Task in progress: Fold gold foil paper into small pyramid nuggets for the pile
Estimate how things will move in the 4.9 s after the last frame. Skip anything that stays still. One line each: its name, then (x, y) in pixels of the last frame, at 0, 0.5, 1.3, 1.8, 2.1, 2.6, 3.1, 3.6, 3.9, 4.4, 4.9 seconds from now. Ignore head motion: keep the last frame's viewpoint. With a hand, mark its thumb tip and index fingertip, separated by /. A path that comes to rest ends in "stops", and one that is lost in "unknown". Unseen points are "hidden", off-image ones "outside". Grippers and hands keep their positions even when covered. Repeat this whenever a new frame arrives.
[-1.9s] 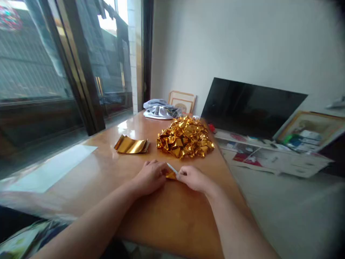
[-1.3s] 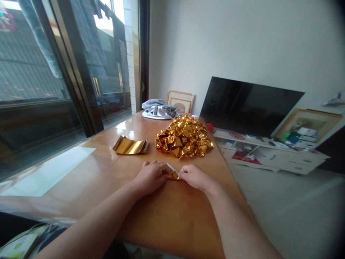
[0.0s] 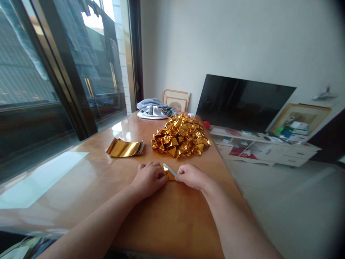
left hand: (165, 177)/(162, 181) (165, 176)/(164, 177) (166, 175)/(169, 177) (166, 175)/(169, 177) (166, 176)/(169, 177) stops
right hand: (176, 181)/(181, 182) (177, 180)/(181, 182) (178, 181)/(181, 182) (182, 180)/(180, 178) (178, 175)/(179, 174) (176, 179)/(177, 180) (175, 180)/(178, 181) (172, 179)/(178, 179) (172, 178)/(178, 179) (168, 179)/(177, 180) (166, 180)/(175, 180)

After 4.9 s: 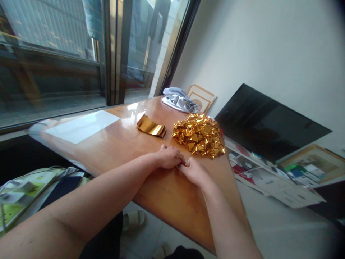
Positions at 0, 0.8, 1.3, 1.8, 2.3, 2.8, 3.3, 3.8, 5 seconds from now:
folded gold foil paper: (182, 164) (184, 164) (181, 162) (180, 161) (182, 155) (187, 151) (187, 153) (183, 154) (183, 155)
left hand: (180, 161)/(185, 167) (181, 162)/(179, 163) (179, 163)/(176, 158) (180, 163)/(175, 158) (182, 160)/(182, 146) (187, 152)/(186, 150) (188, 156)/(188, 155) (186, 156)/(187, 156) (182, 144)/(185, 152)
right hand: (179, 167)/(186, 170) (188, 165)/(189, 165) (185, 166)/(189, 165) (184, 167)/(186, 167) (188, 162)/(188, 163) (197, 156)/(197, 150) (192, 155)/(190, 154) (192, 155)/(188, 149) (192, 156)/(187, 152)

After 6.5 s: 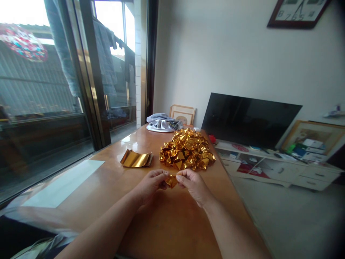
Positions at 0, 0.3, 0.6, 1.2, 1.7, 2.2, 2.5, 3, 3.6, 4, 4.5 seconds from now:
folded gold foil paper: (171, 181) (171, 184) (172, 186) (173, 183) (174, 179) (179, 175) (184, 172) (182, 174) stops
left hand: (170, 174)/(171, 180) (171, 178)/(171, 180) (174, 181)/(173, 184) (173, 180)/(171, 182) (173, 179)/(171, 181) (178, 173)/(176, 176) (180, 168)/(178, 173) (180, 172)/(178, 175) (180, 170)/(177, 172) (181, 168)/(179, 174) (180, 167)/(180, 173)
right hand: (178, 177)/(178, 177) (177, 180)/(178, 179) (176, 181)/(176, 180) (179, 176)/(177, 177) (183, 171)/(178, 174) (188, 167)/(184, 173) (194, 164)/(191, 169) (194, 165)/(191, 162) (188, 168)/(187, 175) stops

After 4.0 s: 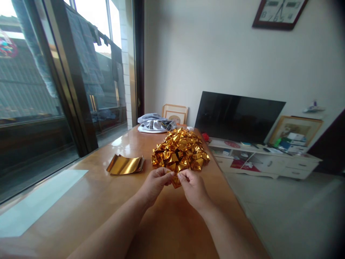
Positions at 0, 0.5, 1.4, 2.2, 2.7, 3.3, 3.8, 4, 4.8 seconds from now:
folded gold foil paper: (176, 181) (176, 180) (175, 179) (178, 186) (179, 187) (179, 189) (179, 195) (178, 202) (177, 186)
left hand: (174, 173)/(172, 179) (173, 172)/(173, 179) (169, 169)/(168, 177) (174, 175)/(173, 182) (173, 174)/(173, 181) (174, 177)/(175, 177) (174, 186)/(176, 184) (174, 191)/(175, 190) (168, 170)/(169, 170)
right hand: (180, 175)/(179, 181) (181, 174)/(180, 180) (181, 176)/(180, 180) (177, 178)/(178, 183) (178, 179)/(180, 183) (179, 182)/(177, 184) (178, 192)/(174, 192) (177, 196)/(175, 201) (178, 178)/(178, 182)

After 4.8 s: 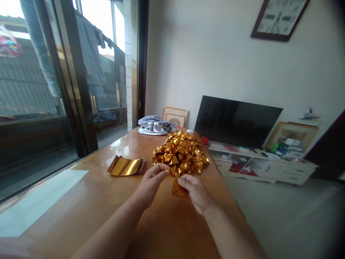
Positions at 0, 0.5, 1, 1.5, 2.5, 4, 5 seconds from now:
left hand: (170, 172)/(171, 172) (176, 177)/(174, 179) (176, 178)/(172, 179) (175, 177)/(172, 180) (174, 177)/(173, 183) (179, 187)/(180, 192) (178, 179)/(176, 183)
right hand: (179, 180)/(179, 184) (177, 180)/(178, 187) (176, 180)/(176, 187) (176, 182)/(176, 188) (177, 181)/(177, 186) (181, 186)/(183, 192) (189, 172)/(189, 177)

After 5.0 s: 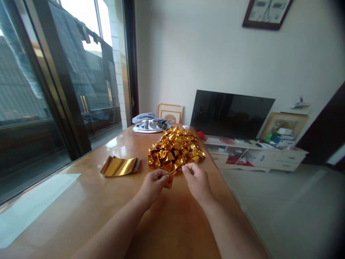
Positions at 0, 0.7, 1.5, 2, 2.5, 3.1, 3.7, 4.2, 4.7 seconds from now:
folded gold foil paper: (170, 179) (171, 179) (172, 186) (170, 182) (171, 180) (172, 179) (172, 181) stops
right hand: (184, 167)/(184, 172) (176, 174)/(176, 175) (179, 173)/(180, 179) (182, 167)/(180, 173) (177, 173)/(176, 175) (178, 173)/(179, 176) (181, 170)/(182, 176) (176, 173)/(177, 175) (182, 169)/(181, 173)

